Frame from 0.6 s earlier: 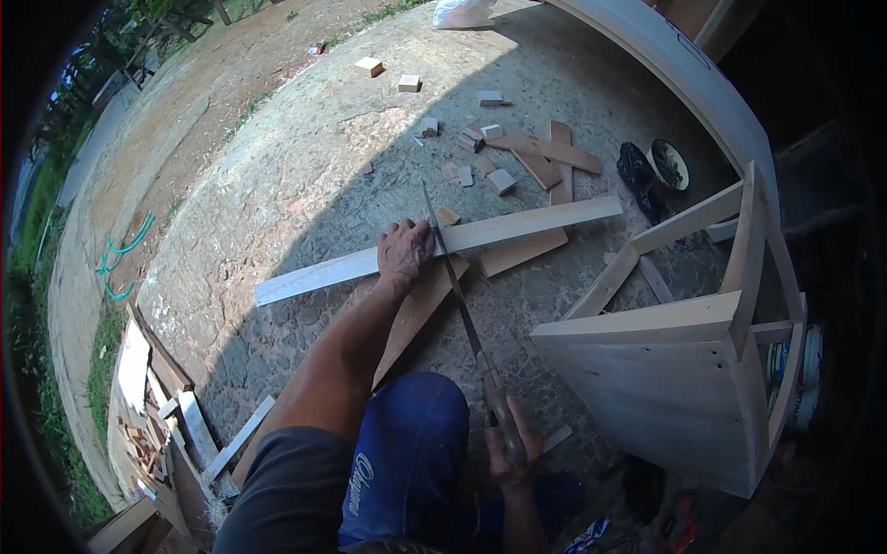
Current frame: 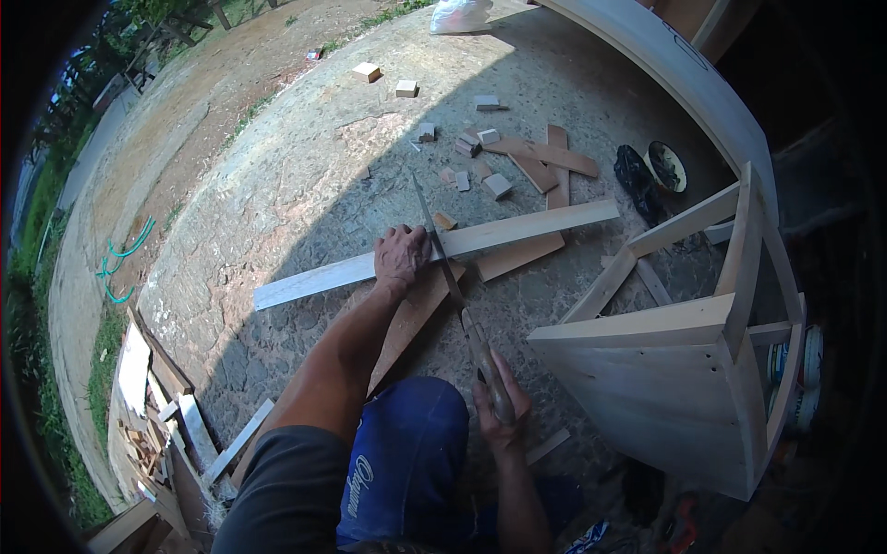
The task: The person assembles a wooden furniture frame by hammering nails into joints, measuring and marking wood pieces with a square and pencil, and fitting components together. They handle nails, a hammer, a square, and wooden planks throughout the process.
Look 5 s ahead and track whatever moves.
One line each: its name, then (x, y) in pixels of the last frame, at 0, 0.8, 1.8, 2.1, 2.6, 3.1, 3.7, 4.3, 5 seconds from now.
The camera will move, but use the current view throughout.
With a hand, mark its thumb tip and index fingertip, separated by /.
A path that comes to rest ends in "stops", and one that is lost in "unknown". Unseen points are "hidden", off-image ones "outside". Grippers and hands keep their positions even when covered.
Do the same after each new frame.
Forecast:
hand saw with wooden handle: (459, 305) (473, 352) (465, 343) (448, 271) (444, 264) (444, 261) (448, 281) (466, 358) (457, 322)
right hand: (476, 394)/(498, 360) (491, 439)/(512, 407) (481, 422)/(499, 391) (461, 360)/(480, 327) (456, 350)/(476, 320) (454, 340)/(475, 308) (459, 362)/(476, 332) (474, 424)/(490, 394) (465, 400)/(481, 367)

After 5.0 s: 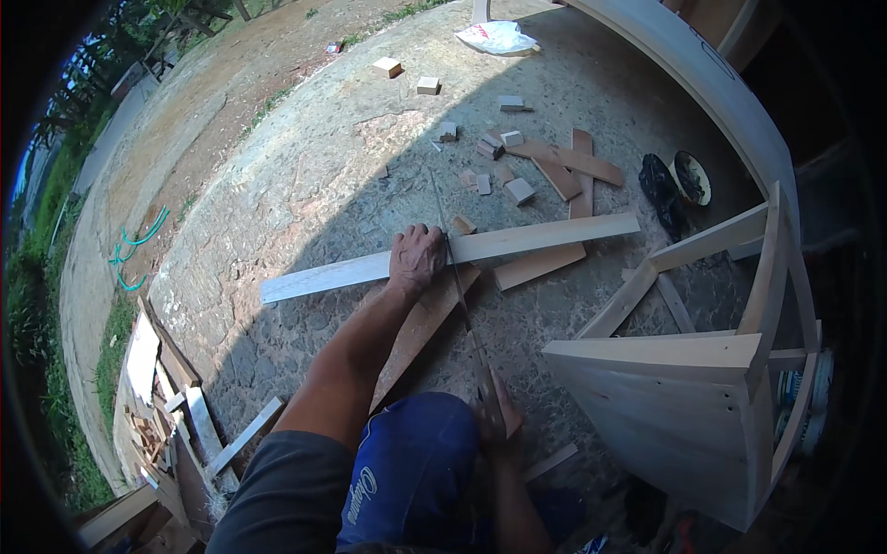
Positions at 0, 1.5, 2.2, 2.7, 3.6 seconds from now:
hand saw with wooden handle: (471, 332) (468, 319) (468, 311) (473, 308) (495, 348)
long pale wooden plank: (452, 251) (452, 247) (455, 248) (459, 248) (542, 300)
left hand: (437, 246)/(432, 241) (436, 243)/(433, 239) (440, 243)/(437, 237) (435, 247)/(425, 241) (426, 240)/(416, 151)
right hand: (474, 411)/(493, 379) (473, 401)/(489, 369) (469, 389)/(488, 359) (478, 409)/(490, 386) (584, 532)/(601, 535)

